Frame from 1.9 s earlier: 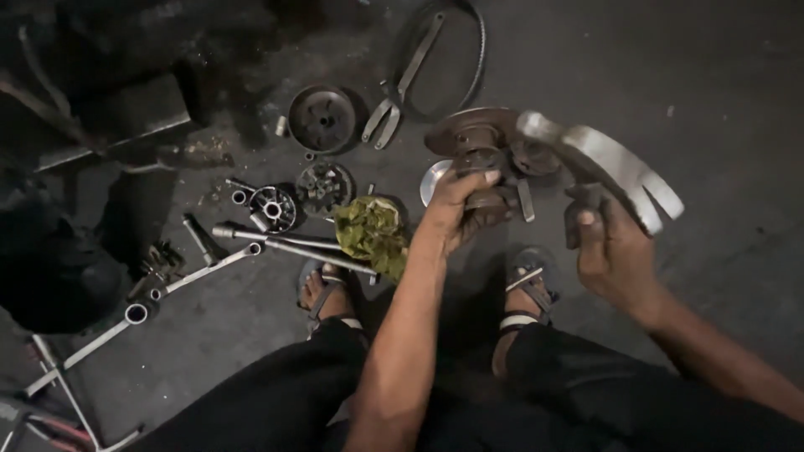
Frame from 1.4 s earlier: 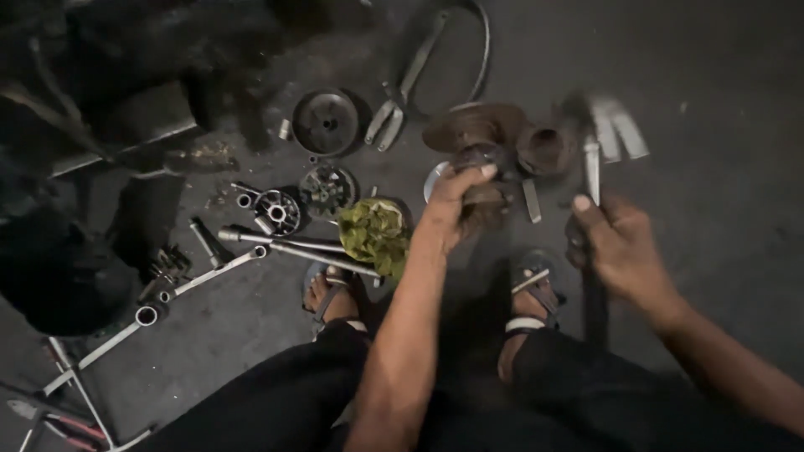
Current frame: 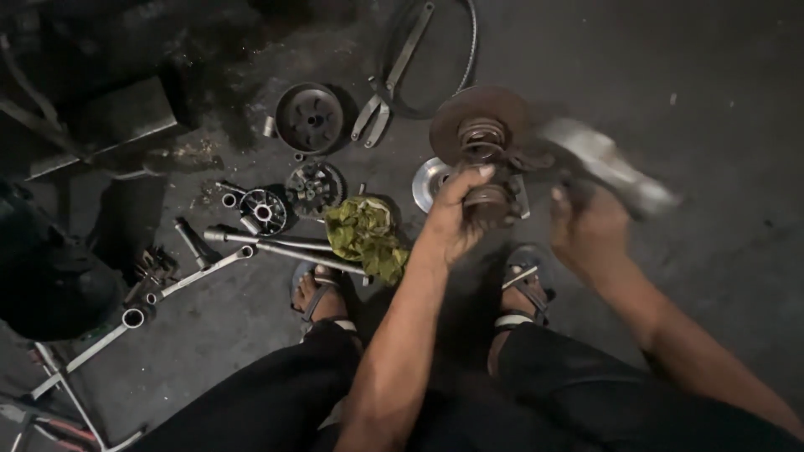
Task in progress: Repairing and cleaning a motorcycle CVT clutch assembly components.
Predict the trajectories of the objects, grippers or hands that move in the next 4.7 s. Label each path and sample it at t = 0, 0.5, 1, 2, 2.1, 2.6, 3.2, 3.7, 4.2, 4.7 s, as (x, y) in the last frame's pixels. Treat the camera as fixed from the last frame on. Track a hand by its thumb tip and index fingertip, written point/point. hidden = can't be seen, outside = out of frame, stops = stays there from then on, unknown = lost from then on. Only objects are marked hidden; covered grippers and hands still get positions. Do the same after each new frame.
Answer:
claw hammer with black grip: (593, 182) (604, 173) (643, 200) (619, 222) stops
rusty brown pulley half with short hub: (480, 126) (439, 144) (439, 144) (430, 141) (434, 138) (443, 118) (460, 153) (413, 140) (454, 151) (458, 166)
large coil spring with metal seat: (485, 173) (475, 178) (376, 178) (372, 172) (383, 181) (374, 196) (350, 239) stops
left hand: (484, 172)/(502, 165) (484, 187)/(468, 158) (401, 188)/(357, 169) (401, 179)/(369, 163) (407, 191)/(365, 181) (418, 173)/(380, 137) (479, 239)/(460, 80) (398, 198)/(431, 114) (462, 198)/(445, 90) (454, 242)/(461, 100)
right hand: (554, 189)/(565, 176) (588, 182)/(591, 185) (640, 190)/(640, 188) (458, 151)/(451, 118) (447, 159)/(442, 124) (460, 144)/(460, 105) (494, 187)/(488, 125) (534, 129)/(542, 82) (487, 179)/(476, 123) (489, 200)/(478, 140)

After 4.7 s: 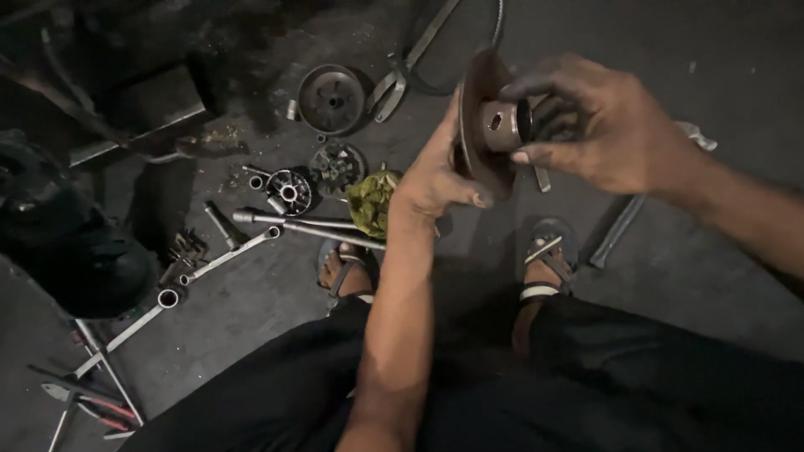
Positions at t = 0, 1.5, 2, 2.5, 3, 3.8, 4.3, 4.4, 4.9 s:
rusty brown pulley half with short hub: (490, 126) (505, 108) (370, 109) (435, 123) (437, 135) stops
shiny steel pulley half with long shaft: (465, 177) (465, 177) (465, 177) (486, 170) (510, 155) (554, 156) (541, 168) (540, 168) (540, 155)
left hand: (480, 212)/(484, 67) (454, 100)/(492, 92) (368, 125)/(357, 114) (427, 146)/(420, 141) (481, 170)/(482, 105) (532, 262)/(510, 85) (538, 273)/(507, 87) (542, 271)/(509, 89) (514, 180)/(501, 107)
right hand: (519, 164)/(507, 101) (544, 99)/(549, 67) (481, 142)/(491, 125) (503, 179)/(496, 157) (545, 178)/(534, 138) (582, 191)/(601, 130) (576, 183)/(608, 117) (576, 184)/(604, 119) (574, 185)/(575, 135)

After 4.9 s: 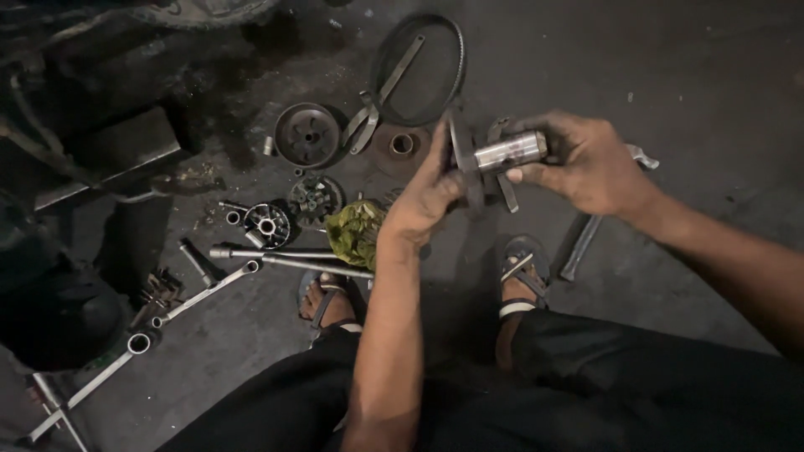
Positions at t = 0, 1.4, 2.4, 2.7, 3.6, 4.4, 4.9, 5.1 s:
shiny steel pulley half with long shaft: (484, 157) (500, 170) (498, 176) (506, 181) (503, 180) stops
left hand: (463, 176)/(449, 123) (449, 148)/(470, 144) (447, 141)/(507, 159) (456, 144)/(510, 162) (445, 146)/(509, 162) (442, 149)/(509, 160) (446, 150)/(500, 151) (451, 152)/(499, 153)
right hand: (512, 176)/(508, 136) (531, 139)/(525, 142) (510, 150)/(530, 144) (528, 114)/(541, 144) (513, 155)/(524, 142) (536, 135)/(533, 145) (531, 120)/(546, 143) (530, 120)/(543, 140)

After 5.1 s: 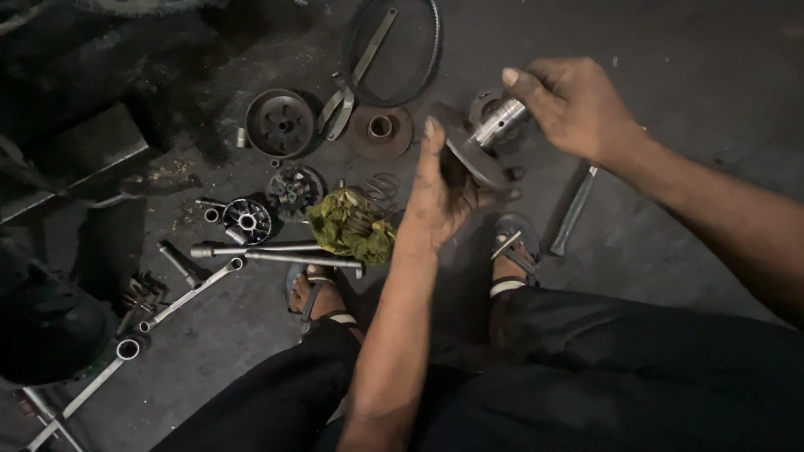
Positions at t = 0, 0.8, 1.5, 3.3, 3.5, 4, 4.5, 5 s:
shiny steel pulley half with long shaft: (481, 142) (503, 164) (449, 174) (417, 158) stops
yellow-green rag: (348, 225) (348, 225) (336, 219) hidden hidden hidden (130, 138) (234, 230)
left hand: (426, 119)/(479, 116) (440, 142)/(507, 150) (397, 235)/(357, 207) unknown
right hand: (508, 77)/(525, 99) (503, 135)/(527, 126) (454, 170)/(459, 156) unknown

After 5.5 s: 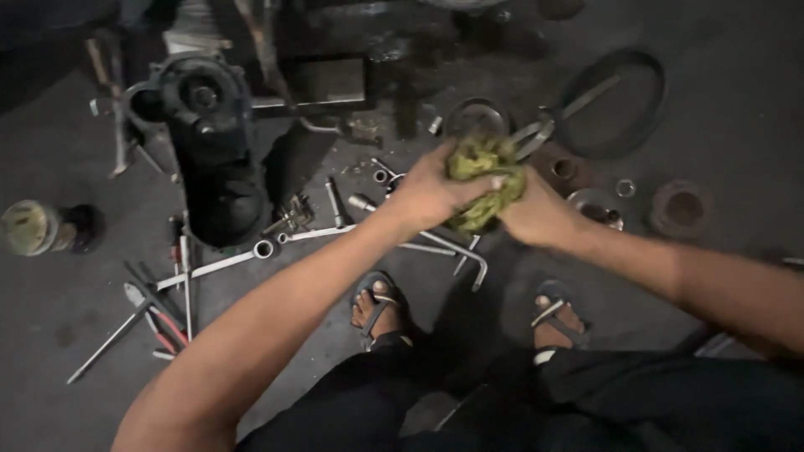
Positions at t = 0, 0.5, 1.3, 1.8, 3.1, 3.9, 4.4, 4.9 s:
claw hammer with black grip: (716, 344) (716, 344) (740, 312) (744, 310) (707, 290) (707, 290) (704, 298) (700, 296)
yellow-green rag: (484, 182) (422, 267) (404, 325) (416, 326) (415, 331) (418, 335) (436, 340) (476, 317)
short flat metal bar: (672, 261) (672, 261) (672, 261) (672, 261) (672, 261) (672, 261) (672, 261) (692, 282)
thin black O-ring: (621, 262) (621, 262) (621, 262) (621, 262) (621, 272) (657, 191) hidden hidden
left hand: (501, 184)/(478, 139) (444, 266)/(462, 230) (408, 326)/(432, 308) (425, 322)/(445, 306) (429, 338)/(445, 311) (431, 341)/(438, 315) (446, 359)/(462, 302) (445, 342)/(459, 300)
right hand: (507, 199)/(481, 184) (599, 165)/(604, 148) (707, 333)/(732, 339) (691, 325)/(691, 330) (609, 270)/(624, 271) (642, 197)/(646, 190) (666, 300)/(718, 308) (653, 300)/(717, 306)

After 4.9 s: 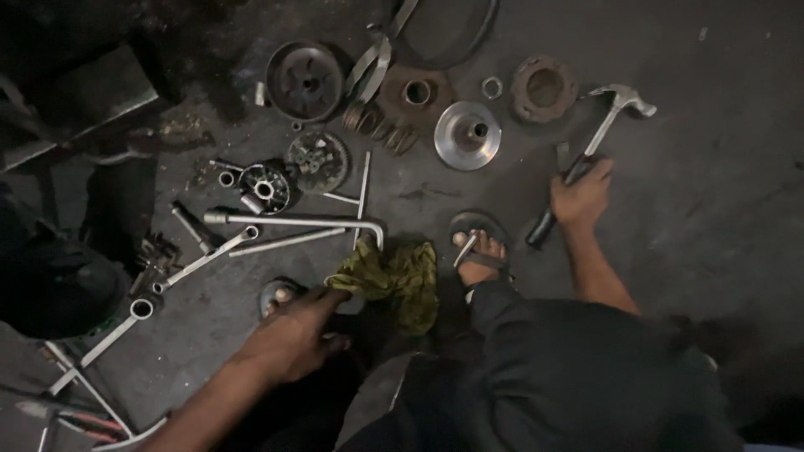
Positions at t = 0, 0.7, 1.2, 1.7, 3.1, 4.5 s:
claw hammer with black grip: (585, 158) (603, 157) (328, 158) (132, 334) outside outside
yellow-green rag: (392, 281) (399, 282) (399, 282) (384, 272) (310, 121) (340, 90)
short flat metal bar: (563, 158) (576, 179) (145, 284) hidden outside outside
left hand: (344, 344)/(348, 290) (345, 334)/(353, 289) (367, 282)/(328, 198) (174, 293)/(160, 279) (244, 180)/(177, 107) (282, 223)/(54, 90)
right hand: (553, 177)/(607, 157) (591, 163)/(586, 163) (394, 160)/(403, 111) (374, 286)/(344, 259) unknown

